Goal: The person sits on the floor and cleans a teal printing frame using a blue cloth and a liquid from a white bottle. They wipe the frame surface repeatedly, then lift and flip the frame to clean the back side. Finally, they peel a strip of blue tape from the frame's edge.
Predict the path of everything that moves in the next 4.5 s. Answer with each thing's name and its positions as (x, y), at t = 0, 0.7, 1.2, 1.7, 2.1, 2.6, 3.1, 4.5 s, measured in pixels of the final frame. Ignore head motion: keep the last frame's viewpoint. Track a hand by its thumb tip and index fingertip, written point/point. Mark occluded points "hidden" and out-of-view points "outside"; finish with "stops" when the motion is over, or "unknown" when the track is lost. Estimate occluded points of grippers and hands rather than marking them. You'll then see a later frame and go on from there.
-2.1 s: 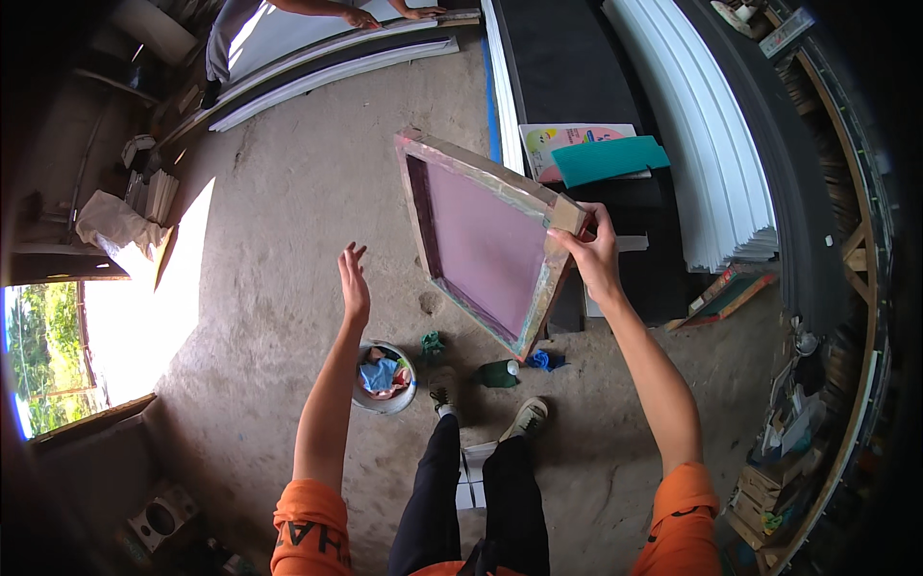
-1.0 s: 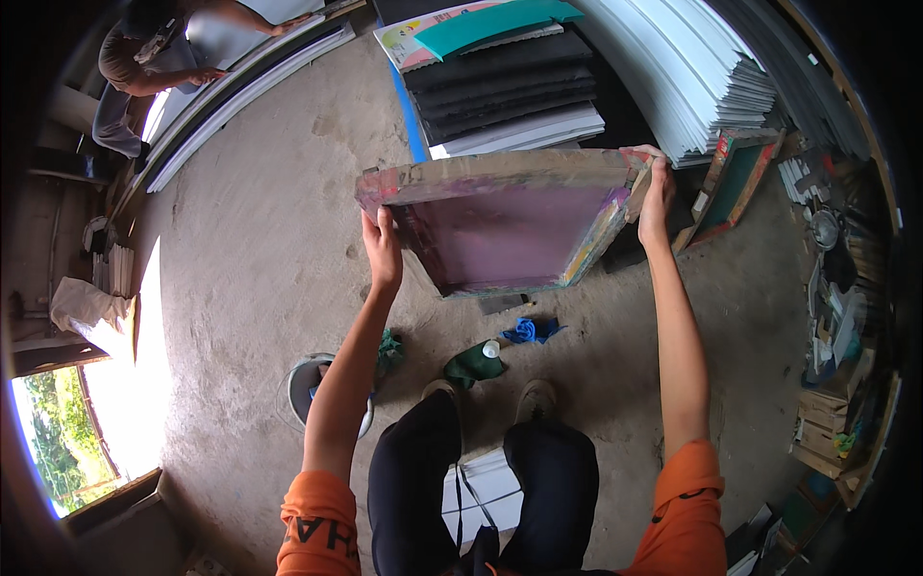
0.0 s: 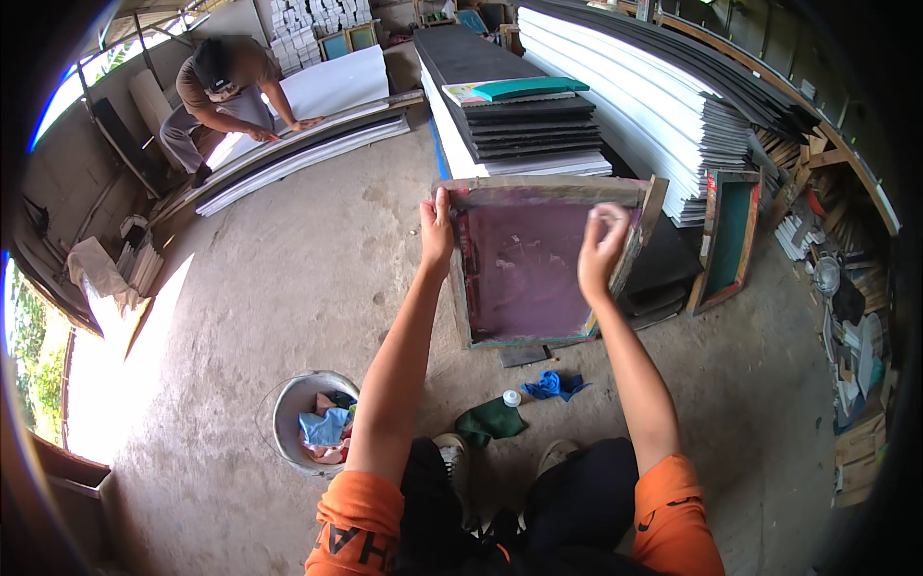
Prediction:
wooden printing frame with purple mesh: (539, 264) (545, 254) (547, 253) (550, 251) (557, 249) (559, 255) (545, 254) (539, 247)
left hand: (439, 188)/(447, 202) (449, 178)/(465, 186) (451, 180)/(464, 188) (457, 177)/(469, 188) (464, 173)/(475, 181) (484, 167)/(489, 182) (455, 175)/(468, 184) (454, 181)/(451, 192)
right hand: (591, 214)/(601, 208) (478, 200)/(503, 199) (482, 199)/(503, 200) (484, 199)/(509, 193) (492, 202)/(506, 201) (513, 188)/(535, 185) (482, 193)/(509, 190) (466, 205)/(464, 204)

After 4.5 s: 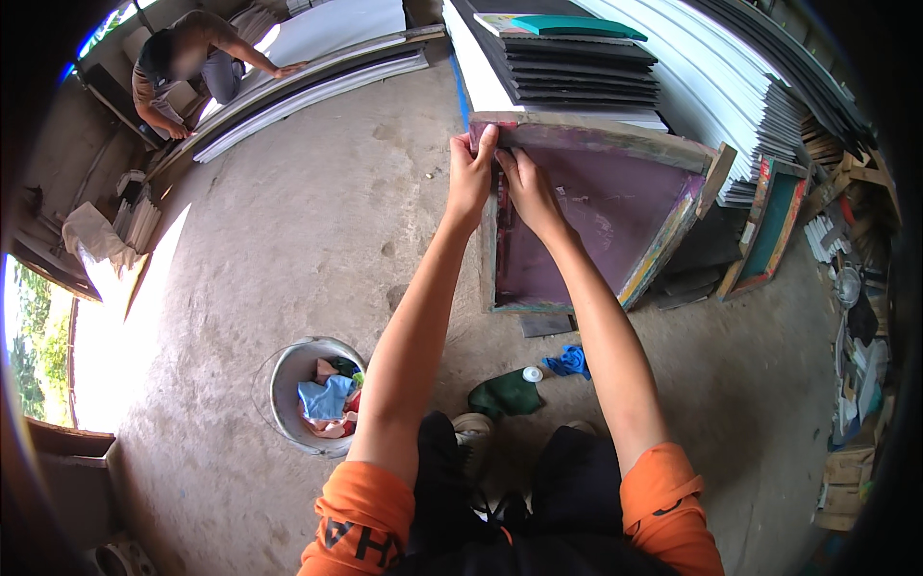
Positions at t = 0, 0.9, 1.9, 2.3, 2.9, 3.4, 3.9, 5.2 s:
short pink-stained tape strip: hidden hidden (509, 150) (524, 145) (539, 163) (513, 159) (526, 161) (644, 240)
left hand: (490, 125)/(483, 137) (498, 127)/(486, 140) (505, 124)/(487, 137) (502, 120)/(484, 132) (505, 122)/(487, 134) (471, 117)/(450, 112) (534, 102)/(510, 122) (539, 101)/(516, 88)
right hand: (503, 155)/(498, 153) (513, 163)/(523, 161) (506, 147)/(513, 156) (534, 158)/(543, 158) (547, 178)/(555, 186) (517, 163)/(529, 169) (529, 171)/(540, 179) (657, 256)/(664, 252)

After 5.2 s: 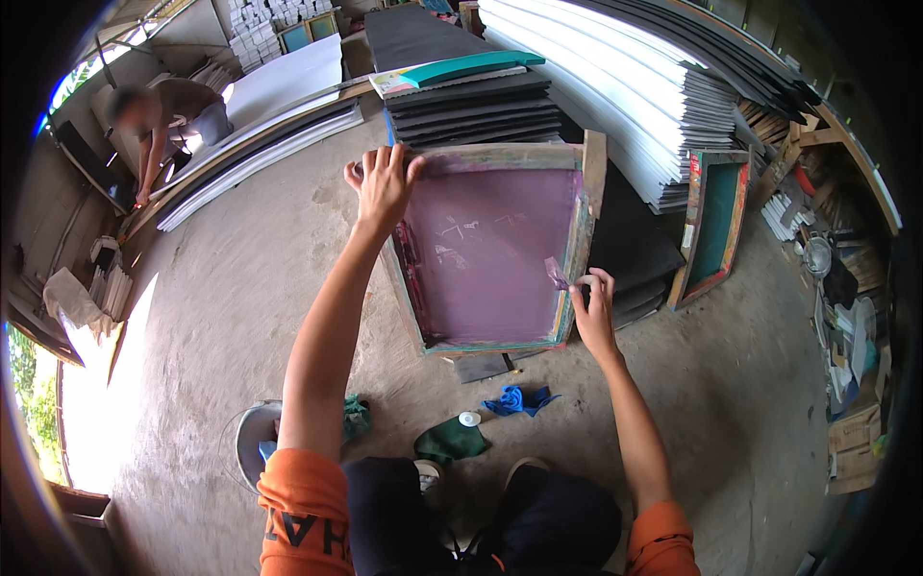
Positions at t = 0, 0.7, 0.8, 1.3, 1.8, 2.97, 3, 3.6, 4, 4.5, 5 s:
short pink-stained tape strip: (557, 275) (525, 375) (502, 379) (366, 388) (356, 411) (364, 368) (364, 368) (372, 394) hidden hidden hidden
left hand: (423, 159)/(403, 149) (481, 342)/(480, 345) (495, 362)/(493, 377) (367, 393)/(361, 389) (361, 412)/(353, 410) (370, 370)/(366, 364) (371, 371)/(365, 363) (369, 388)/(357, 392) (364, 380)/(357, 379) (381, 293)/(370, 286) (402, 308)/(392, 290)
right hand: (572, 289)/(580, 283) (539, 381)/(548, 376) (520, 382)/(530, 377) (410, 382)/(417, 368) (390, 427)/(391, 420) (481, 392)/(479, 387) (480, 394)/(477, 389) (375, 391)/(393, 388) (417, 397)/(432, 392) (524, 345)/(538, 339) (440, 375)/(446, 354)

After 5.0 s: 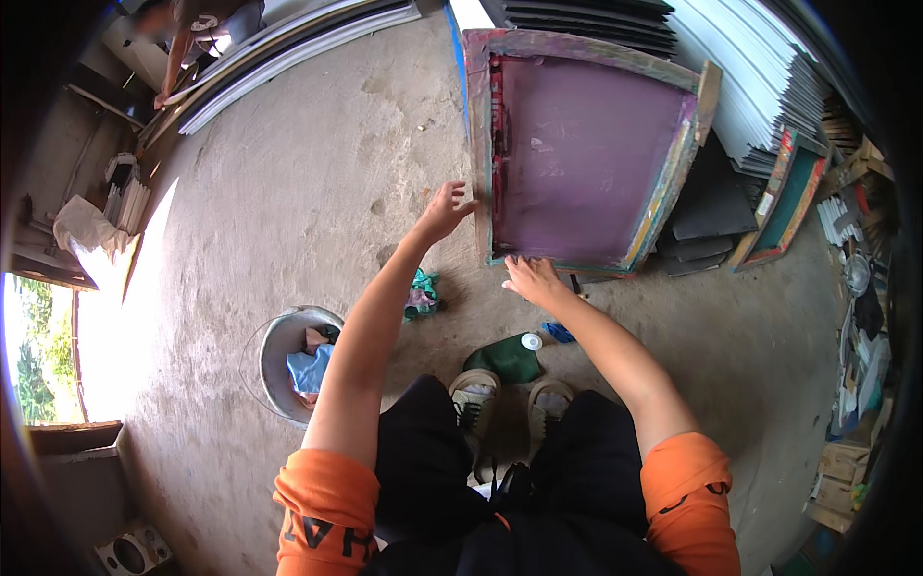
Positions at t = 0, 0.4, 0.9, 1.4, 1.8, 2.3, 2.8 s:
long translucent tape strip: hidden hidden (498, 255) (501, 217) (505, 215) (549, 155) (548, 154)
left hand: (475, 204)/(463, 182) (485, 209)/(474, 185) (487, 215)/(479, 191) (483, 219)/(470, 191) (481, 232)/(472, 192) (481, 229)/(477, 196) (487, 222)/(475, 195)
right hand: (504, 284)/(513, 261) (486, 260)/(501, 255) (500, 258)/(503, 256) (525, 202)/(531, 206) (524, 202)/(527, 201) (615, 144)/(617, 142) (629, 123)/(631, 113)

